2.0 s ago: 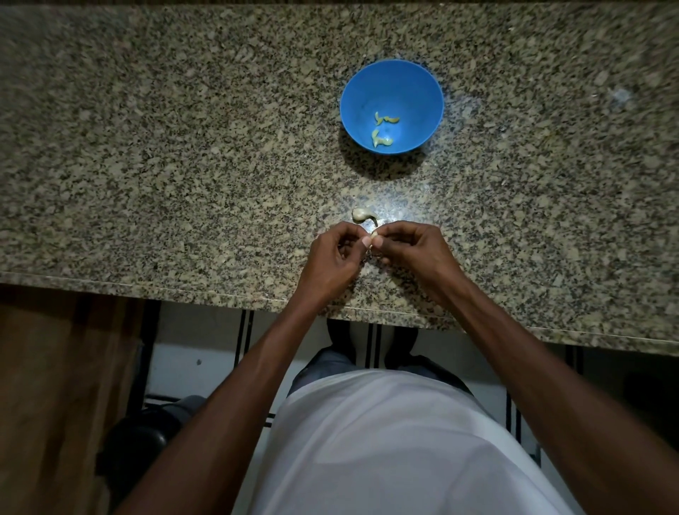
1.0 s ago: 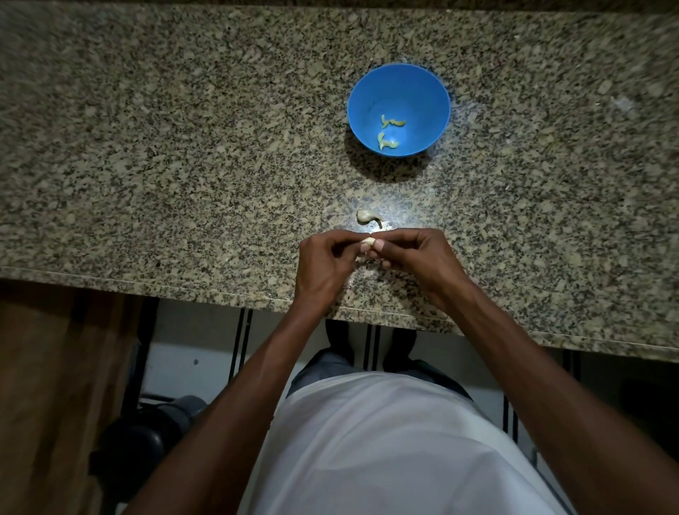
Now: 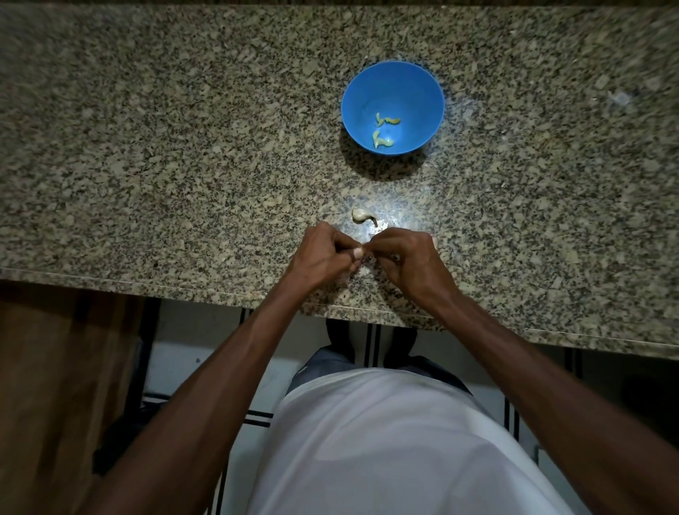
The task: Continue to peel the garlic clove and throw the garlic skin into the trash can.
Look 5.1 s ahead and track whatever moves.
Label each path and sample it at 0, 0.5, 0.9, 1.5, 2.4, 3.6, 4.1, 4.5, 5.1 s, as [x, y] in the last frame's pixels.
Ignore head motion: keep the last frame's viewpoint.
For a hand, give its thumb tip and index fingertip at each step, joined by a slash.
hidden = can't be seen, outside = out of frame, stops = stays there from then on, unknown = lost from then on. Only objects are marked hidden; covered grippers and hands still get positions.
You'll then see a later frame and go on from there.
small pale garlic clove: [365, 250] [365, 249] [364, 240] [369, 235] [368, 238] [368, 233] [366, 238] [367, 237] [366, 246]
left hand: [360, 255]/[359, 255] [354, 248]/[358, 251] [359, 245]/[359, 246] [366, 235]/[365, 240] [371, 236]/[364, 235] [368, 237]/[362, 235] [369, 240]/[365, 226] [364, 242]/[355, 237] [363, 255]/[360, 250]
right hand: [378, 255]/[366, 243] [375, 248]/[368, 241] [373, 240]/[369, 230] [374, 236]/[370, 225] [372, 239]/[367, 227] [373, 238]/[369, 224] [367, 243]/[373, 228] [369, 241]/[369, 235] [373, 245]/[371, 238]

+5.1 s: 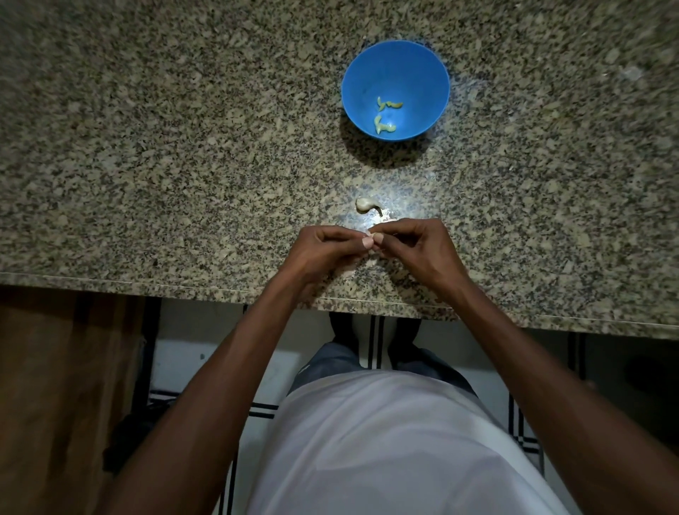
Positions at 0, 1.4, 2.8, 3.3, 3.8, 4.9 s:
small pale garlic clove: [372, 237] [378, 230] [386, 221] [383, 226] [385, 227] [377, 235]
left hand: [370, 246]/[366, 242] [362, 228]/[364, 223] [387, 226]/[380, 216] [385, 234]/[371, 228] [381, 233]/[375, 223] [369, 236]/[370, 228]
right hand: [379, 236]/[376, 229] [385, 230]/[382, 226] [394, 222]/[389, 218] [390, 226]/[386, 221] [389, 228]/[386, 224] [383, 235]/[377, 226]

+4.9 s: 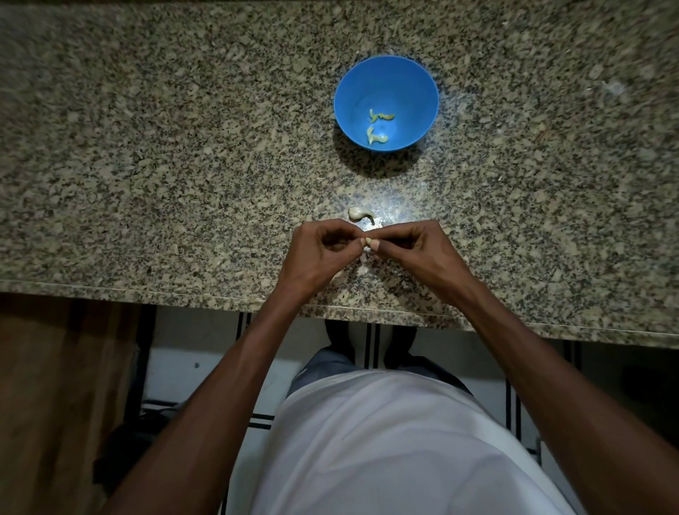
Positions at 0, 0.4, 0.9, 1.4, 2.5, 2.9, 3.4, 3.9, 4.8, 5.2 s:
small pale garlic clove: [368, 243] [369, 237] [372, 237] [373, 232] [370, 244] [375, 239] [367, 231] [372, 242] [379, 234] [380, 236]
left hand: [361, 244]/[361, 236] [368, 236]/[363, 233] [361, 235]/[369, 225] [347, 244]/[362, 235] [369, 246]/[368, 252] [372, 239]/[369, 235] [363, 232]/[361, 231] [374, 245]/[365, 245] [368, 241]/[361, 246] [368, 251]/[361, 244]
right hand: [373, 243]/[369, 234] [372, 239]/[370, 232] [379, 235]/[374, 235] [375, 238]/[374, 235] [373, 243]/[373, 237] [376, 238]/[379, 234] [371, 232]/[370, 223] [374, 245]/[370, 236] [386, 237]/[384, 225] [386, 239]/[385, 232]

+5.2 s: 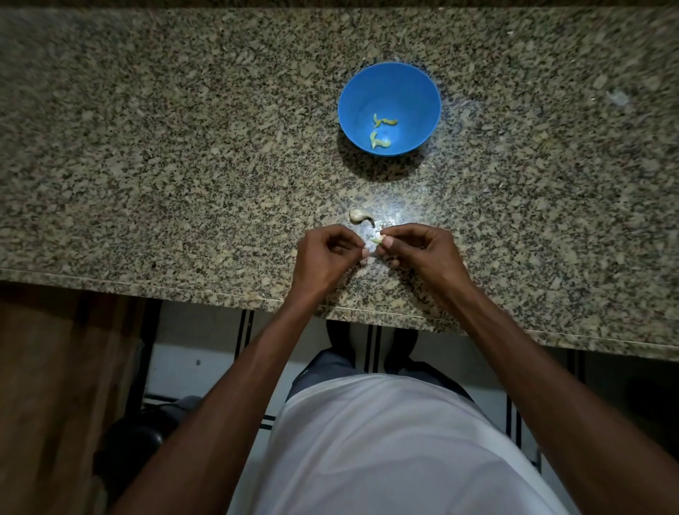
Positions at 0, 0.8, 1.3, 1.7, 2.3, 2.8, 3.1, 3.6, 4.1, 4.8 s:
small pale garlic clove: [379, 239] [375, 242] [374, 233] [373, 236] [371, 233] [373, 233] [385, 234] [419, 200] stops
unpeeled garlic clove with curved stem: [359, 217] [359, 217] [359, 217] [359, 217] [359, 217] [359, 217] [359, 217] [359, 217] [357, 213] [368, 190]
left hand: [367, 253]/[361, 246] [373, 247]/[368, 239] [369, 239]/[366, 237] [370, 235]/[367, 234] [368, 237]/[362, 231] [368, 234]/[363, 227] [353, 238]/[354, 234] [353, 249]/[347, 240] [321, 235]/[323, 226] [329, 244]/[350, 223]
right hand: [385, 242]/[384, 235] [380, 241]/[380, 238] [381, 239]/[377, 236] [379, 234]/[374, 236] [376, 234]/[374, 235] [379, 232]/[380, 234] [387, 238]/[390, 227] [428, 205]/[424, 191] [361, 218]/[367, 217] [396, 248]/[386, 239]

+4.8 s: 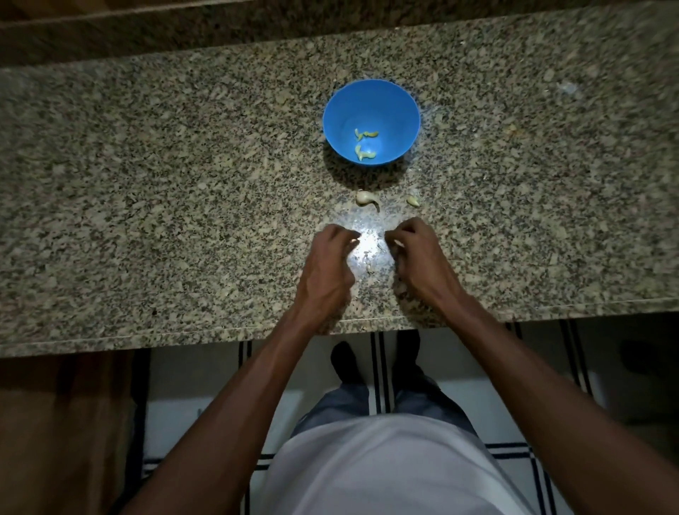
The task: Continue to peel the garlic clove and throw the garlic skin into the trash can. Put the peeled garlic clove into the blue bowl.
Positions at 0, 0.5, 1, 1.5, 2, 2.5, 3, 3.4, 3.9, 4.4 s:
garlic skin scraps: hidden [371, 263] [369, 266] [369, 266] [369, 266] [367, 270] [339, 260] [266, 286] outside outside
left hand: [336, 258]/[353, 234] [349, 273]/[372, 258] [338, 290]/[347, 245] [345, 268]/[362, 233] [372, 278]/[362, 254] [358, 269]/[364, 273] [336, 258]/[340, 260] [262, 285]/[260, 284] outside outside
right hand: [401, 251]/[390, 244] [429, 264]/[416, 260] [422, 270]/[414, 266] [387, 248]/[375, 241] [385, 272]/[381, 265] [384, 282]/[375, 277] [372, 254]/[368, 260] [278, 269]/[277, 278] [68, 498]/[64, 506] outside

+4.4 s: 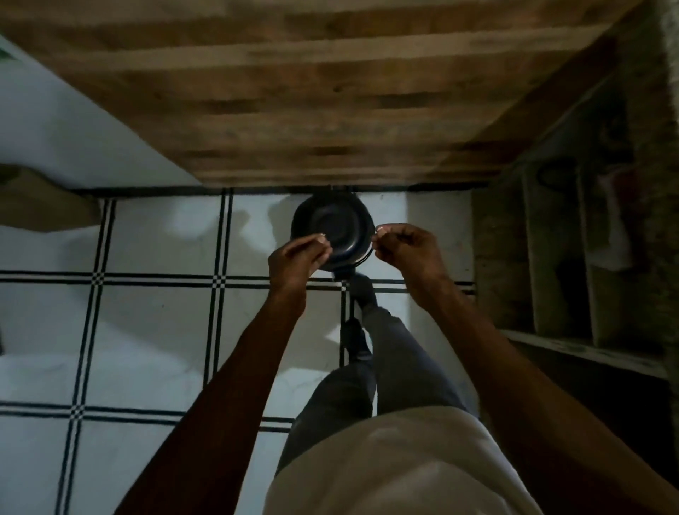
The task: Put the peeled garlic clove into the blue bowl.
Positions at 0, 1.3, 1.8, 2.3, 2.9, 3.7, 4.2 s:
left hand: [326, 245]/[323, 239] [315, 241]/[313, 241] [318, 234]/[319, 234] [309, 217]/[317, 216] [322, 220]/[326, 219] [547, 207]/[554, 208] outside
right hand: [381, 236]/[377, 237] [327, 230]/[327, 235] [330, 227]/[330, 226] [317, 213]/[319, 208] [329, 231]/[330, 228] [603, 251]/[611, 239] outside

